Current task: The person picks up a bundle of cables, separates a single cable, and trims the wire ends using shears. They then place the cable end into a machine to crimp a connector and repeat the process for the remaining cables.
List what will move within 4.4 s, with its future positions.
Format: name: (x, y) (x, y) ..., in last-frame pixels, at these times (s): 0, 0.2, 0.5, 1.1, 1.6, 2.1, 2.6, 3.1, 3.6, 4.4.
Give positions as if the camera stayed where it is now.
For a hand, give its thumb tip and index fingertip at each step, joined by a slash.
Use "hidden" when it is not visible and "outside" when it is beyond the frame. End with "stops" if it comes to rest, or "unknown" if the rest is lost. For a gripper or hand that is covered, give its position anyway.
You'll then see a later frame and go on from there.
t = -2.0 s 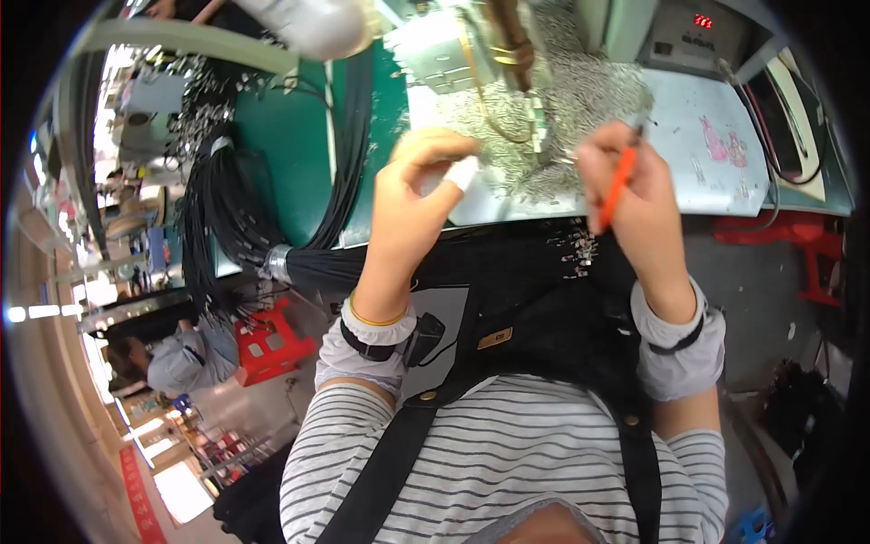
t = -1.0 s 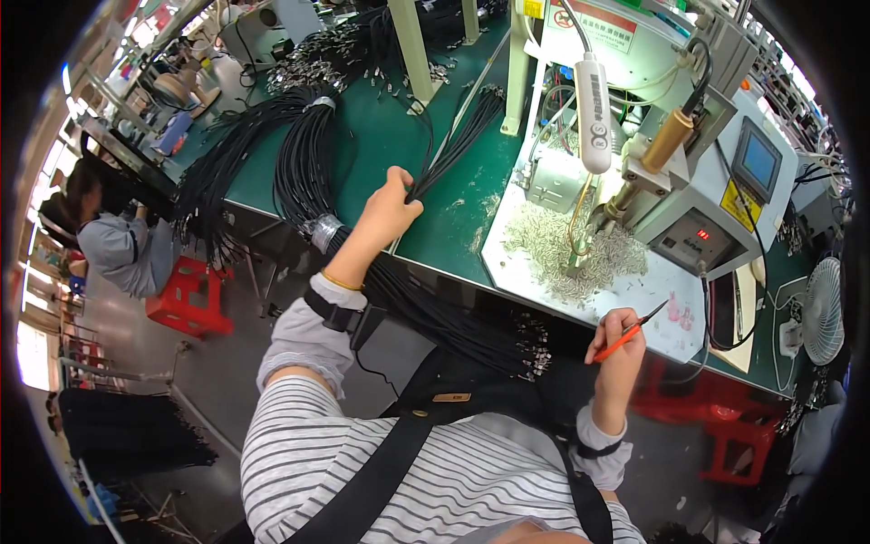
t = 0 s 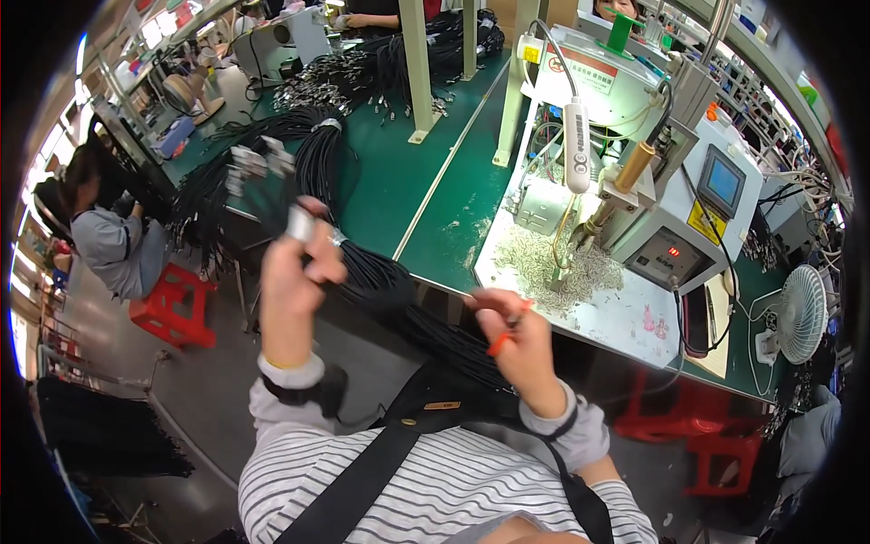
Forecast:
orange-handled shears: (508, 330) (417, 343) (434, 349) (500, 330) (491, 330) (515, 332) (514, 343) (589, 371) (528, 363) (583, 341)
small bundle of black cables with metal connectors: (279, 201) (343, 254) (402, 297) (476, 300) (468, 287) (457, 282) (460, 282) (524, 303) (517, 337) (512, 322)
left hand: (302, 217)/(316, 206) (373, 260)/(385, 252) (427, 306)/(434, 285) (476, 316)/(487, 283) (481, 297)/(472, 255) (485, 295)/(494, 276) (491, 290)/(503, 268) (529, 325)/(534, 317) (538, 344)/(547, 325) (532, 339)/(538, 326)
right hand: (482, 308)/(480, 299) (400, 346)/(396, 321) (406, 350)/(411, 326) (482, 299)/(479, 291) (480, 300)/(482, 290) (491, 307)/(490, 295) (492, 317)/(495, 298) (562, 321)/(601, 277) (506, 362)/(524, 298) (558, 321)/(554, 307)

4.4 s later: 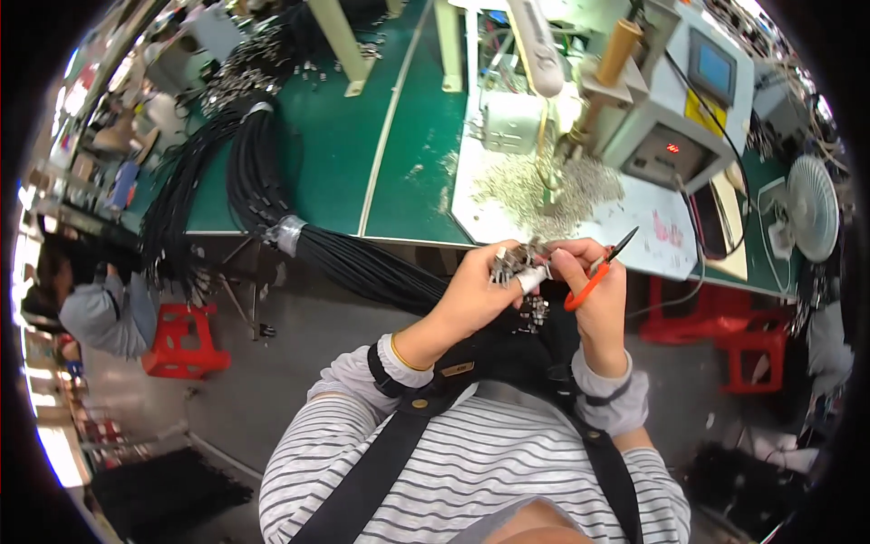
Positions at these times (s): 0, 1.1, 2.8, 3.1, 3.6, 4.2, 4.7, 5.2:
orange-handled shears: (595, 273) (567, 305) (577, 194) (577, 196) (582, 204) (597, 260) (564, 287) (553, 303)
small bundle of black cables with metal connectors: (511, 265) (491, 262) (509, 177) (510, 175) (510, 175) (490, 258) (482, 239) (480, 250)
left hand: (537, 281)/(540, 264) (520, 283)/(521, 272) (533, 186)/(529, 181) (535, 186)/(532, 181) (535, 193)/(533, 188) (527, 274)/(526, 259) (518, 258)/(513, 231) (516, 272)/(516, 259)
right hand: (562, 255)/(554, 240) (541, 283)/(544, 272) (565, 189)/(560, 196) (559, 195)/(554, 196) (561, 197)/(559, 204) (563, 245)/(557, 243) (550, 247)/(555, 231) (537, 271)/(541, 258)

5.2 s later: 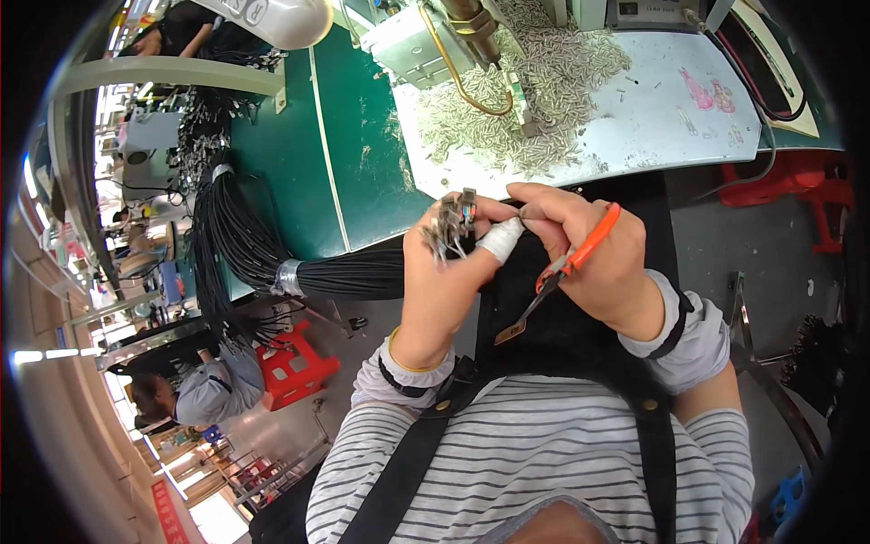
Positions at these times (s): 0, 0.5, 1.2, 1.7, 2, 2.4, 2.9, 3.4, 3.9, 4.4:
orange-handled shears: (571, 258) (563, 242) (575, 102) (551, 91) (553, 84) (606, 150) (571, 197) (569, 249) (580, 224) (552, 255)
small bundle of black cables with metal connectors: (453, 228) (443, 230) (452, 116) (449, 105) (446, 104) (451, 191) (459, 237) (454, 214) (456, 228) (443, 229)
left hand: (508, 235)/(506, 215) (500, 233)/(492, 214) (490, 107)/(487, 104) (488, 104)/(480, 105) (490, 104)/(484, 101) (501, 186)/(504, 166) (501, 221)/(495, 196) (498, 222)/(492, 203) (506, 232)/(497, 210) (498, 225)/(490, 202)
right hand: (538, 219)/(533, 205) (530, 255)/(557, 240) (544, 97)/(549, 111) (523, 94)/(526, 100) (525, 93)/(528, 97) (556, 138)/(563, 141) (524, 191)/(534, 232) (543, 213)/(544, 210) (536, 208)/(532, 213) (525, 258)/(556, 268)

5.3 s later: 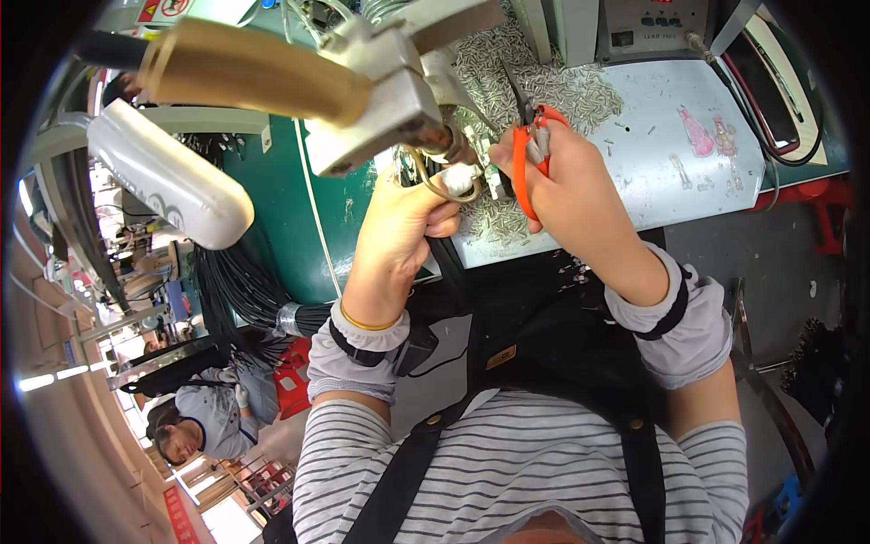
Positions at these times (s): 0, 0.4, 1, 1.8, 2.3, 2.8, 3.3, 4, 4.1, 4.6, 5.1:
orange-handled shears: (531, 143) (532, 144) (558, 258) (574, 268) (573, 298) (540, 289) (537, 140) (543, 152) (556, 171) (571, 259) (544, 334)
small bundle of black cables with metal connectors: (417, 171) (420, 167) (456, 283) (428, 305) (430, 293) (438, 257) (421, 169) (419, 172) (420, 195) (451, 288) (428, 292)
left hand: (462, 169)/(459, 160) (465, 167)/(462, 159) (496, 284)/(504, 261) (487, 290)/(479, 272) (493, 292)/(488, 272) (491, 265)/(489, 249) (465, 167)/(461, 161) (469, 174)/(467, 168) (466, 194)/(470, 188) (501, 283)/(503, 266) (478, 305)/(468, 260)
right hand: (505, 154)/(507, 157) (507, 155)/(508, 155) (513, 256)/(510, 257) (510, 284)/(506, 264) (516, 285)/(526, 277) (517, 296)/(545, 302) (509, 148)/(512, 155) (511, 159)/(513, 162) (517, 177)/(520, 180) (514, 264)/(512, 250) (517, 274)/(502, 272)

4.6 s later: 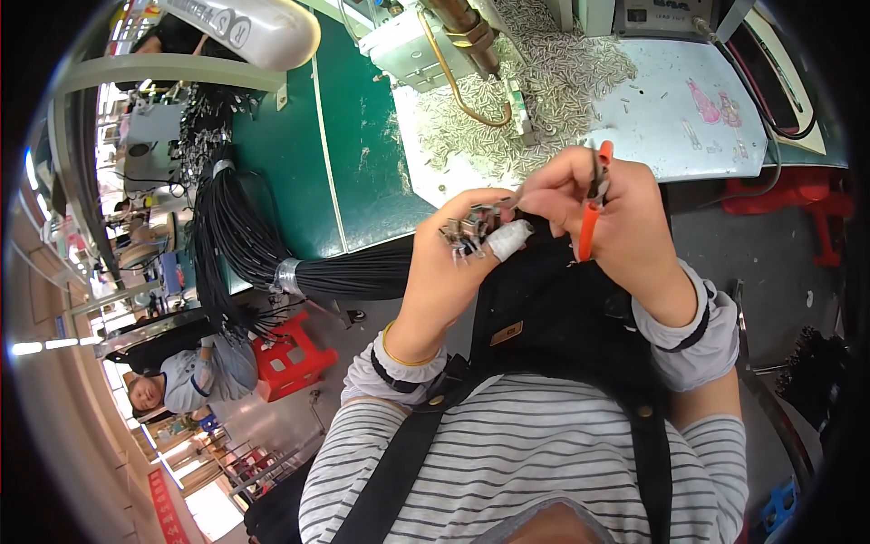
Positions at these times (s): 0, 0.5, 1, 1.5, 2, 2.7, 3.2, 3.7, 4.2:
orange-handled shears: (594, 201) (567, 279) (580, 259) (570, 249) (558, 247) (595, 237) (584, 118) (552, 104) (555, 102)
small bundle of black cables with metal connectors: (470, 231) (448, 231) (454, 232) (438, 240) (468, 218) (461, 177) (452, 119) (445, 117) (445, 111)
left hand: (522, 228)/(524, 212) (500, 244)/(490, 201) (513, 241)/(507, 225) (497, 243)/(490, 220) (520, 227)/(518, 213) (505, 176)/(503, 175) (495, 118)/(490, 119) (486, 116)/(483, 117) (487, 111)/(493, 114)
right hand: (537, 205)/(536, 191) (539, 217)/(527, 209) (539, 226)/(536, 216) (533, 256)/(556, 244) (526, 267)/(559, 259) (563, 220)/(575, 239) (558, 107)/(560, 127) (525, 110)/(532, 116) (529, 107)/(535, 115)

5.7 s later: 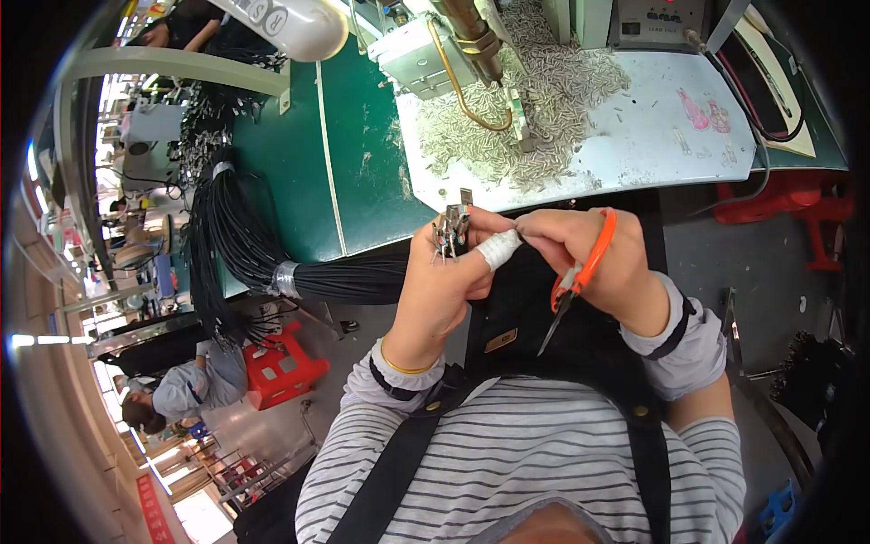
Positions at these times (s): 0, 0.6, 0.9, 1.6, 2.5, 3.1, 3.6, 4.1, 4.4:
orange-handled shears: (576, 277) (589, 258) (594, 233) (541, 258) (547, 108) (586, 156) (581, 204) (585, 221) (589, 216)
small bundle of black cables with metal connectors: (451, 228) (451, 240) (449, 243) (442, 227) (442, 122) (427, 172) (472, 254) (469, 233) (514, 236)
left hand: (506, 246)/(503, 229) (506, 243)/(501, 222) (504, 242)/(501, 222) (501, 225)/(497, 210) (490, 125)/(484, 120) (475, 165)/(486, 152) (519, 251)/(515, 221) (512, 236)/(507, 208) (531, 225)/(530, 219)
right hand: (533, 236)/(530, 226) (546, 232)/(541, 220) (534, 232)/(533, 222) (513, 264)/(548, 269) (525, 116)/(523, 122) (541, 150)/(545, 160) (519, 218)/(523, 203) (533, 204)/(541, 209) (563, 205)/(562, 241)

